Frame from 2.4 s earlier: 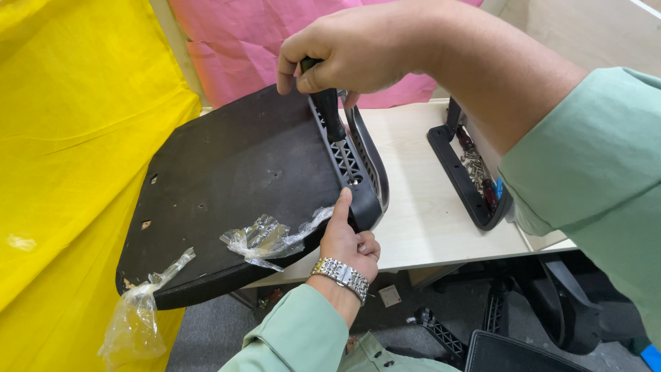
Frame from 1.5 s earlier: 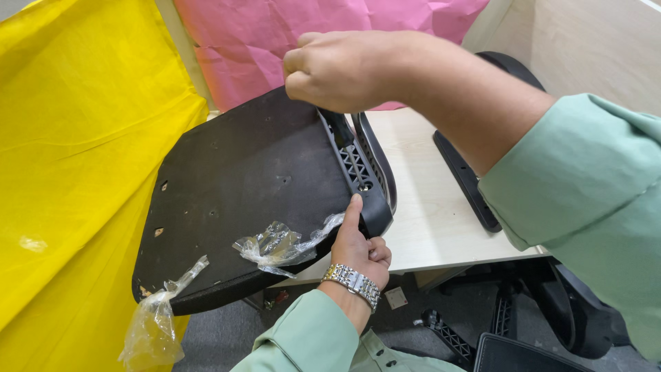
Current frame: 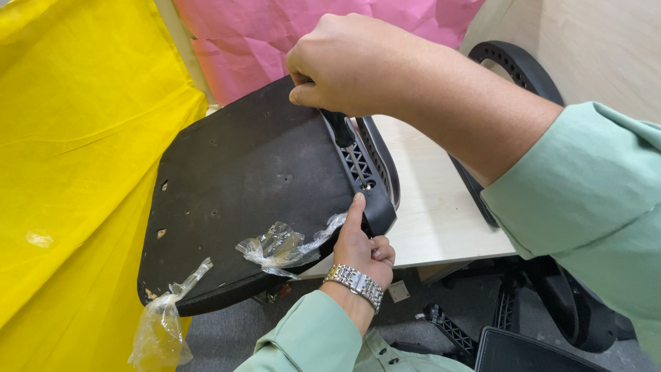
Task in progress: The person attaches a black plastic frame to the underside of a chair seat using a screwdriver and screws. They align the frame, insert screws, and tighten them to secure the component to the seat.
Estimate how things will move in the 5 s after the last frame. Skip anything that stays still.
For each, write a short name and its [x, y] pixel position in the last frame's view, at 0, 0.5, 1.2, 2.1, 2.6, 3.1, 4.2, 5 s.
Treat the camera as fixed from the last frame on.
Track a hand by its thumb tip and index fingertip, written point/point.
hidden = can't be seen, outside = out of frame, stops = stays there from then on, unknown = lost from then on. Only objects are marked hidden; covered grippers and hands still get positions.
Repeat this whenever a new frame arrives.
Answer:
black chair seat: [248, 194] [249, 191] [263, 168] [260, 177] [257, 184] [259, 181] [239, 169] [256, 172]
black plastic armrest frame: [359, 163] [351, 150] [353, 133] [352, 133] [350, 139] [351, 138] [331, 134] [346, 142]
black-handled screwdriver: [341, 130] [450, 160] [422, 191] [413, 198] stops
left hand: [359, 191]/[370, 211] [355, 190]/[366, 211] [353, 183]/[361, 209] [351, 179]/[376, 195] [351, 190]/[372, 201] [355, 187]/[375, 196] [340, 183]/[363, 201] [276, 81]/[263, 62]
right hand: [304, 96]/[314, 87] [434, 116]/[423, 101] [437, 174]/[438, 174] [379, 234]/[371, 212] [377, 239]/[375, 225] [417, 181]/[418, 188] [312, 101]/[311, 120] [326, 105]/[324, 130]

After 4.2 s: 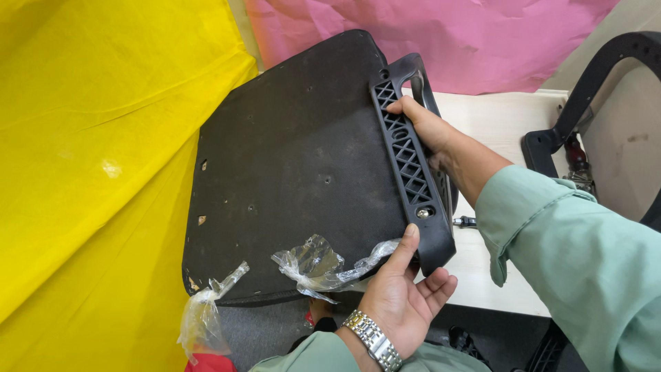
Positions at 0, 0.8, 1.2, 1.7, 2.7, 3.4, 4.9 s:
black chair seat: [294, 176] [308, 171] [316, 166] stops
black plastic armrest frame: [408, 155] [425, 173] [434, 176] [424, 182] [420, 181] [419, 183] [418, 186]
left hand: [411, 225]/[431, 247] [349, 68]/[339, 41] [355, 32]/[369, 23] [383, 35]/[349, 22] [389, 34]/[357, 7] [391, 33]/outside [390, 34]/[354, 1]
right hand: [391, 106]/[384, 128] [405, 111]/[394, 138] [412, 110]/[398, 134] [432, 94]/[396, 128] [416, 65]/[412, 88] [426, 67]/[412, 87] [388, 86]/[390, 79]

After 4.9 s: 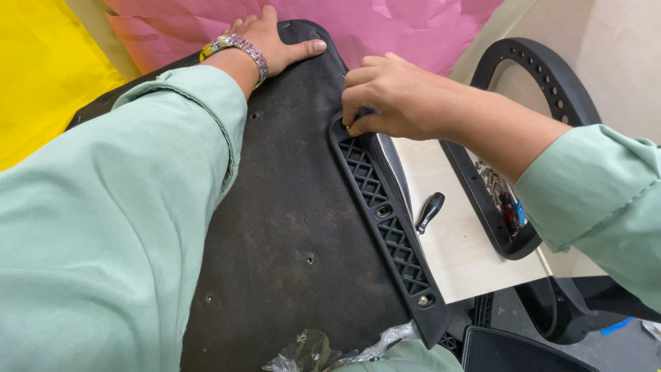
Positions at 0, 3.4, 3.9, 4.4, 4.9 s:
long silver screw: [349, 128] [458, 171] stops
right hand: [350, 134]/[351, 125] [485, 165]/[499, 168] [500, 162]/[504, 161] [476, 83]/[483, 77] [346, 123]/[338, 120]

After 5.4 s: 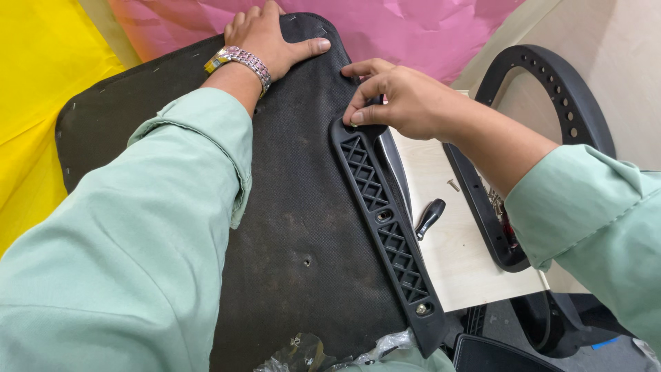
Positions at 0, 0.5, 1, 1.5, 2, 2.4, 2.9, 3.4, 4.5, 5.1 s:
silver screw: [353, 124] [350, 117] [351, 116] [349, 122] [350, 117] [348, 125] [364, 99] [358, 107] [345, 119] hidden
right hand: [352, 119]/[351, 118] [353, 121]/[357, 105] [354, 117]/[358, 110] [352, 123]/[353, 117] [351, 117]/[356, 104] [353, 127]/[355, 116] [370, 96]/[374, 95] [364, 105]/[369, 105] [346, 120]/[348, 87] [351, 121]/[354, 117]

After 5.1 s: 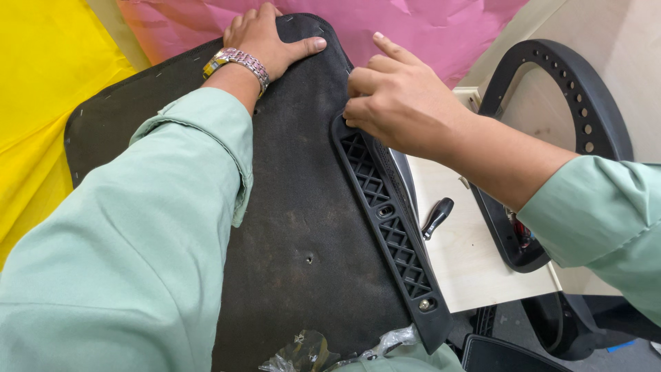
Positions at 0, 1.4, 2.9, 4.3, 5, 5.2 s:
black-handled screwdriver: [435, 220] [435, 220] [435, 220] [507, 39] [415, 86] [407, 84]
right hand: [352, 121]/[355, 118] [347, 120]/[344, 76] [441, 127]/[445, 112] [522, 59]/[569, 7] [409, 88]/[451, 51] [396, 94]/[432, 56]

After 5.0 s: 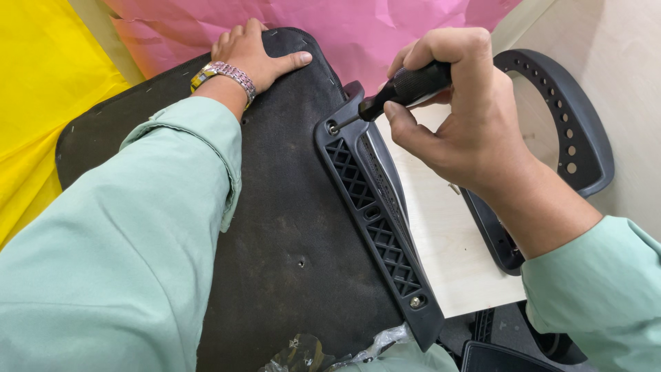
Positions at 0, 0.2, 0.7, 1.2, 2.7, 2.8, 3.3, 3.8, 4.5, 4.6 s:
black-handled screwdriver: [387, 98] [382, 93] [366, 87] [290, 85] hidden [242, 13] [266, 34] [287, 52] hidden hidden
left hand: [309, 62]/[260, 28] [308, 61]/[259, 27] [309, 61]/[259, 26] [288, 66]/[262, 32] [281, 69]/[257, 28] [283, 71]/[255, 29] [294, 65]/[254, 26] [298, 59]/[254, 21] stops
right hand: [389, 97]/[424, 62] [377, 103]/[407, 68] [362, 99]/[374, 56] [293, 112]/[268, 58] [278, 106]/[282, 72] [271, 98]/[291, 70] [292, 110]/[291, 79] [302, 96]/[291, 25] [316, 110]/[338, 73] [302, 101]/[339, 64]

